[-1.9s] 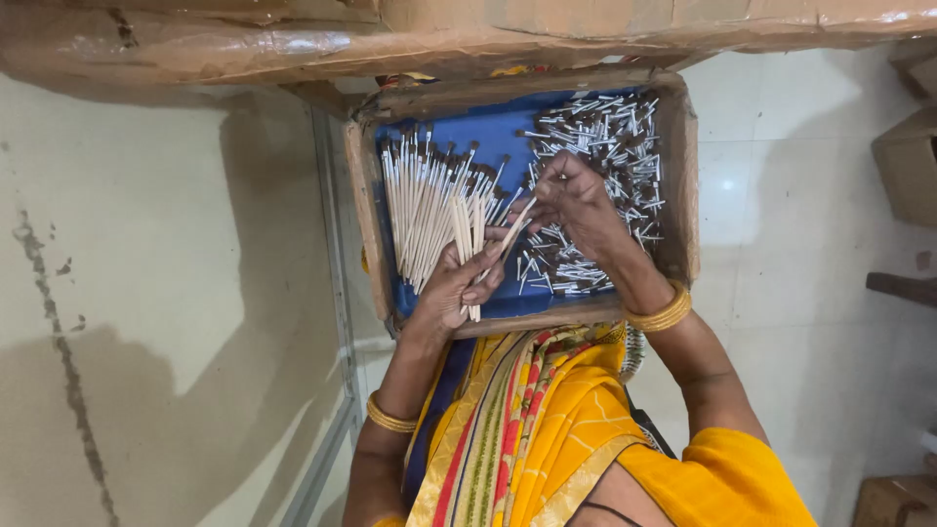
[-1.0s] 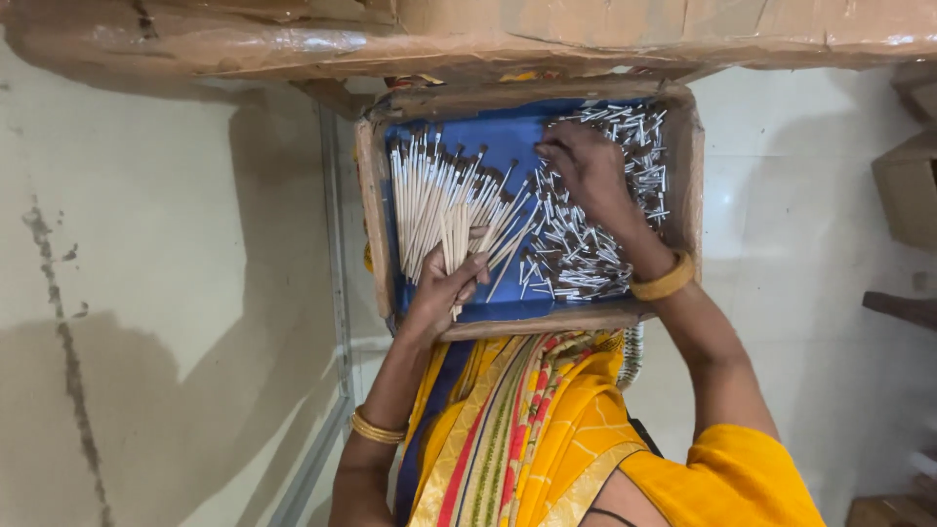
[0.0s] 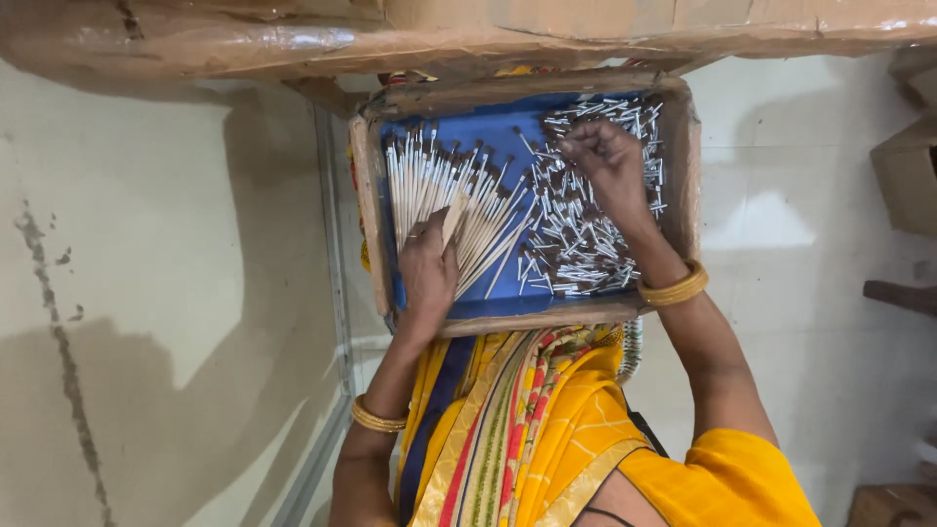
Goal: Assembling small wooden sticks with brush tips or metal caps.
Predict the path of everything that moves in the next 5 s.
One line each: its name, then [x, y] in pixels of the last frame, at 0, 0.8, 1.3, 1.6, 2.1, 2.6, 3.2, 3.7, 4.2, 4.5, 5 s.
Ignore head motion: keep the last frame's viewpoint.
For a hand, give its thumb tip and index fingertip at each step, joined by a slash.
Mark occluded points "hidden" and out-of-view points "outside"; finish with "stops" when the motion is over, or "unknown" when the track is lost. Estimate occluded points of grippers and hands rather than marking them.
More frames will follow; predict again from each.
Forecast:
small bunch of wooden sticks: [451, 222] [462, 239] [465, 242] [479, 242] [435, 244] [432, 242] [443, 242] [451, 239] [456, 243] [442, 252] [470, 253]
left hand: [445, 237]/[444, 206] [483, 240]/[492, 218] [491, 242]/[501, 235] [467, 251]/[477, 226] [454, 233]/[467, 226] [445, 234]/[458, 226] [456, 239]/[469, 230] [461, 249]/[470, 235] [467, 248]/[479, 234] [467, 248]/[468, 226] [490, 252]/[497, 239]
right hand: [566, 146]/[568, 142] [533, 165]/[532, 164] [531, 192]/[535, 193] [519, 196]/[514, 202] [527, 210]/[514, 195] [549, 197]/[547, 203] [724, 140]/[730, 128] [735, 148]/[747, 135] [590, 155]/[595, 147] [559, 169]/[550, 154] [546, 186]/[541, 185]

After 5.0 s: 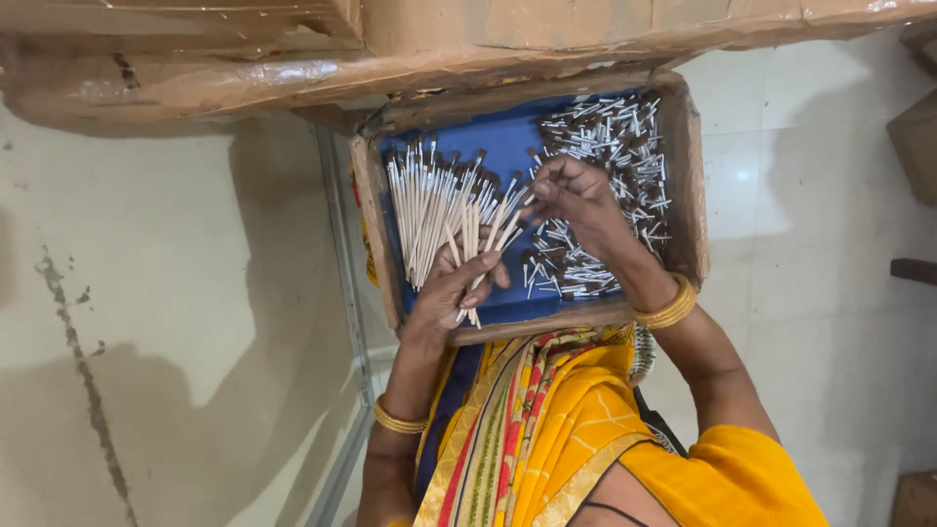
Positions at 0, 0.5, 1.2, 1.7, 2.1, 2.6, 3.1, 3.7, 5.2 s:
small bunch of wooden sticks: [471, 256] [473, 256] [452, 253] [455, 255] [437, 257] [472, 251] [468, 256] [462, 257] [476, 255]
left hand: [491, 255]/[497, 241] [497, 257]/[503, 247] [465, 251]/[477, 248] [464, 260]/[475, 248] [458, 253]/[460, 228] [496, 249]/[506, 235] [460, 261]/[465, 235] [477, 254]/[491, 235] [492, 255]/[512, 239]
right hand: [542, 185]/[537, 184] [543, 195]/[542, 197] [544, 144]/[552, 132] [559, 144]/[541, 123] [548, 130]/[544, 121] [548, 175]/[550, 178] [508, 175]/[508, 177] [524, 174]/[522, 174] [535, 179]/[530, 177]

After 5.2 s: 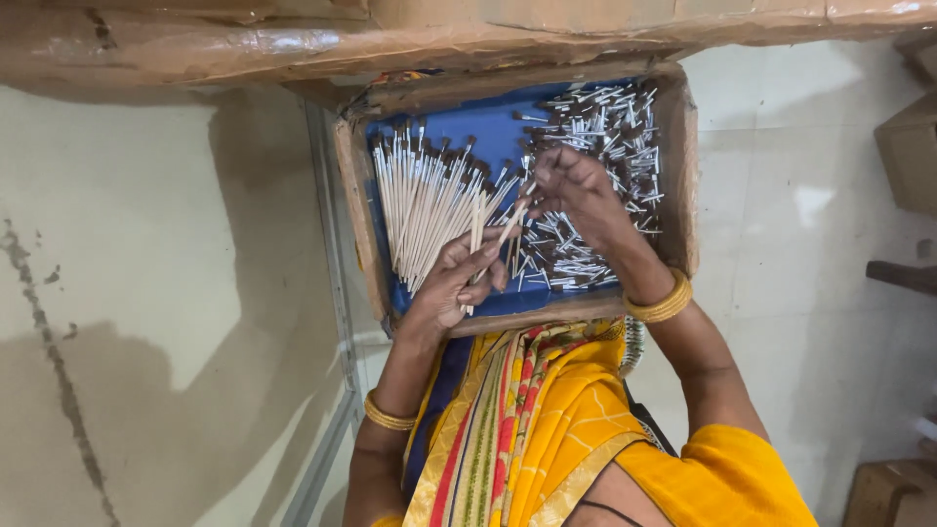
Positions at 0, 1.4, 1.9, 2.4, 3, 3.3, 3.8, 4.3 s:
small bunch of wooden sticks: [477, 246] [467, 251] [446, 244] [482, 246] hidden hidden hidden hidden
left hand: [494, 247]/[515, 231] [479, 251]/[491, 237] [447, 256]/[452, 231] [477, 253]/[489, 232] [483, 260]/[489, 235] [465, 241]/[461, 206] [464, 235]/[463, 215] [461, 233]/[461, 214]
right hand: [541, 170]/[535, 168] [525, 180]/[524, 182] [586, 155]/[573, 141] [545, 170]/[541, 159] [516, 203]/[517, 204] [692, 361]/[695, 330] [818, 421]/[831, 398] [768, 339]/[764, 320]

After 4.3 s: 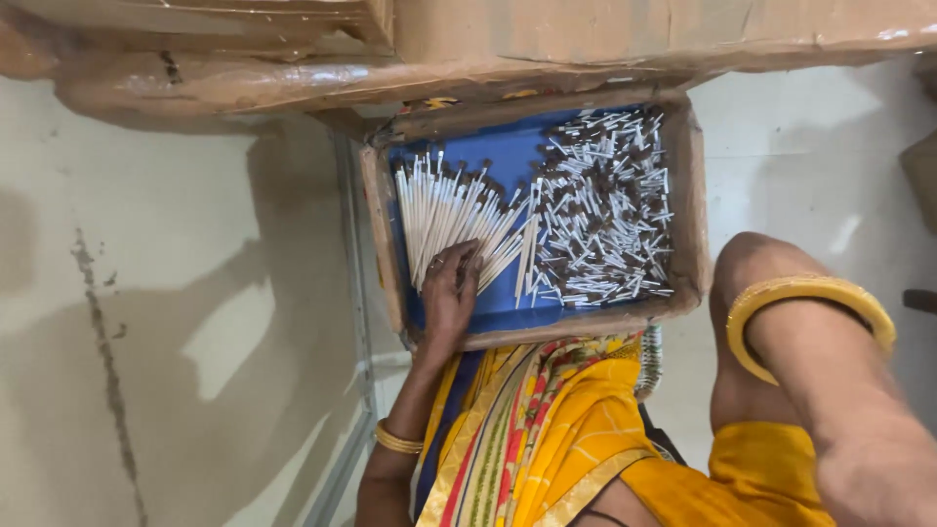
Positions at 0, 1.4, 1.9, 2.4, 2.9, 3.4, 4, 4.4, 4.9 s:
bunch of assembled wooden brushes: [454, 222] [454, 222] [454, 222] [431, 218] [432, 217] [428, 204] [413, 206] [433, 242] [484, 225]
left hand: [474, 261]/[474, 243] [484, 254]/[484, 239] [442, 266]/[430, 234] [477, 270]/[422, 208] [479, 251]/[399, 199] [447, 239]/[390, 186] [437, 233]/[403, 200] [461, 231]/[447, 213] [485, 216]/[468, 188]

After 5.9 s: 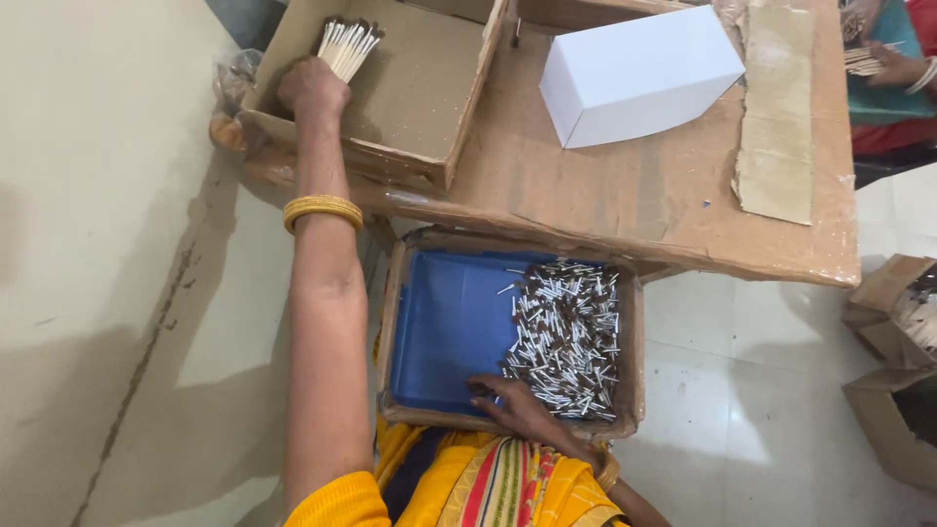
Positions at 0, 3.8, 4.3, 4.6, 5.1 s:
bunch of assembled wooden brushes: [341, 56] [360, 90] stops
thick bundle of wooden sticks: hidden outside [653, 4] [666, 34] [696, 99]
left hand: [335, 85]/[321, 72] [423, 266]/[396, 238] [412, 305]/[394, 278] [438, 285]/[411, 253] [691, 173]/[651, 101]

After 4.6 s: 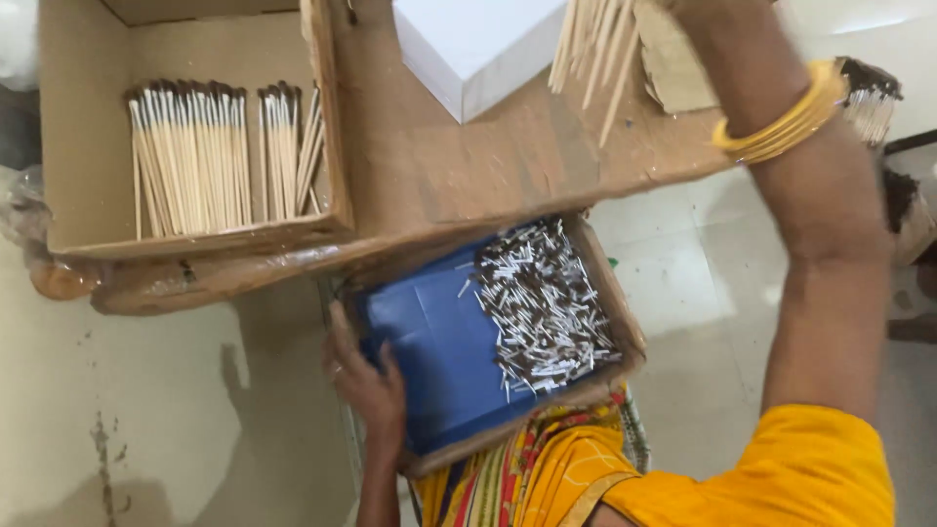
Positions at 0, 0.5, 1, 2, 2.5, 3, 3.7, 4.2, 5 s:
thick bundle of wooden sticks: outside [595, 55] [608, 62] [588, 358] [469, 376] [461, 340] [464, 330] [454, 335] [450, 347]
few loose wooden sticks: hidden hidden hidden hidden hidden hidden [522, 301] [491, 383] [512, 316]
left hand: [389, 340]/[346, 321] [612, 134]/[545, 66] [599, 122]/[553, 54] [602, 373]/[611, 337] [496, 394]/[496, 360] [483, 351]/[476, 322] [487, 342]/[481, 315] [476, 348]/[466, 317] [474, 352]/[466, 331]

